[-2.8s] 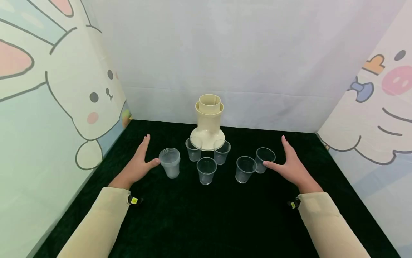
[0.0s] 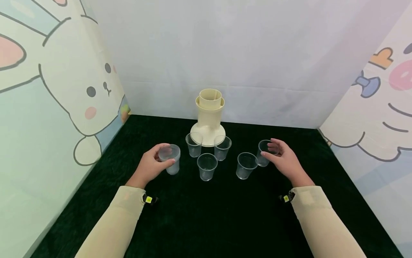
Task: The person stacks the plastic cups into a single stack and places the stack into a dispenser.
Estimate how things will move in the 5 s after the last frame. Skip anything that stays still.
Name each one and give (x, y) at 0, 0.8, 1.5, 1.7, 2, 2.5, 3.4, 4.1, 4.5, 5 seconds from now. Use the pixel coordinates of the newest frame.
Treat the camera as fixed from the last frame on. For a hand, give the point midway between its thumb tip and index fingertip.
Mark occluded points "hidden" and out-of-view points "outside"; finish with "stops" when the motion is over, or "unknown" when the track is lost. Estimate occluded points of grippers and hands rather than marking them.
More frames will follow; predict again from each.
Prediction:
clear plastic cup: (265, 153) (265, 138) (250, 129) (245, 127) (232, 129) (220, 129) (196, 136) (179, 136) (171, 135) (166, 137)
right hand: (270, 145) (270, 127) (252, 117) (246, 116) (233, 117) (219, 118) (193, 128) (175, 128) (169, 125) (161, 128)

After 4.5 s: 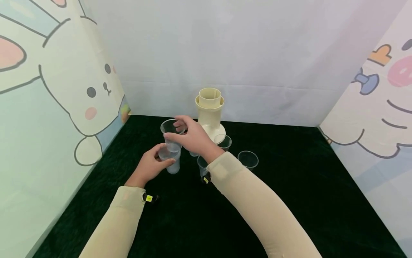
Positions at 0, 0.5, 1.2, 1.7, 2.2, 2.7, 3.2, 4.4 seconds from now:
clear plastic cup: (171, 134) (166, 136) (165, 141) (167, 147) (169, 151) stops
right hand: (169, 124) (160, 127) (160, 132) (162, 140) (164, 145) (167, 143) (177, 144) (228, 136)

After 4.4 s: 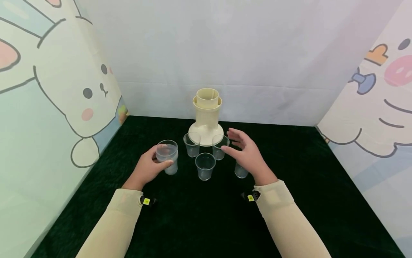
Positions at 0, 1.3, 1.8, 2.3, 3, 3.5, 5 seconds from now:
clear plastic cup: (241, 169) (241, 169) (241, 169) (242, 165) (242, 155) (237, 150) (203, 133)
right hand: (226, 136) (246, 150) (243, 154) (241, 156) (242, 146) (235, 140) (196, 122)

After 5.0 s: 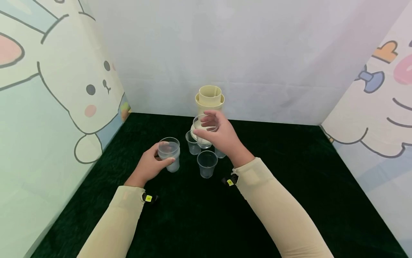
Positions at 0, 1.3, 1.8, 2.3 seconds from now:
clear plastic cup: (205, 130) (170, 131) (161, 131) (160, 133)
right hand: (198, 120) (161, 122) (151, 121) (150, 124)

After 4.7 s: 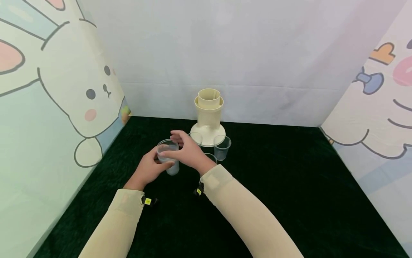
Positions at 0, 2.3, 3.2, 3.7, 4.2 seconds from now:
right hand: (165, 141) (226, 141) (219, 145) (221, 142) (221, 135)

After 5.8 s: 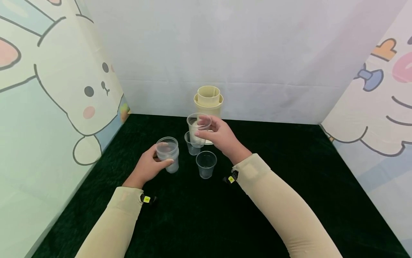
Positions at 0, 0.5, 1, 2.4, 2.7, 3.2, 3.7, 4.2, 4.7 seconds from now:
clear plastic cup: (198, 129) (181, 129) (166, 129) (166, 136) (166, 138) (166, 141) (167, 144) (167, 148) (167, 148)
right hand: (196, 124) (178, 124) (164, 126) (163, 133) (162, 136) (163, 138) (165, 138) (166, 140) (171, 139)

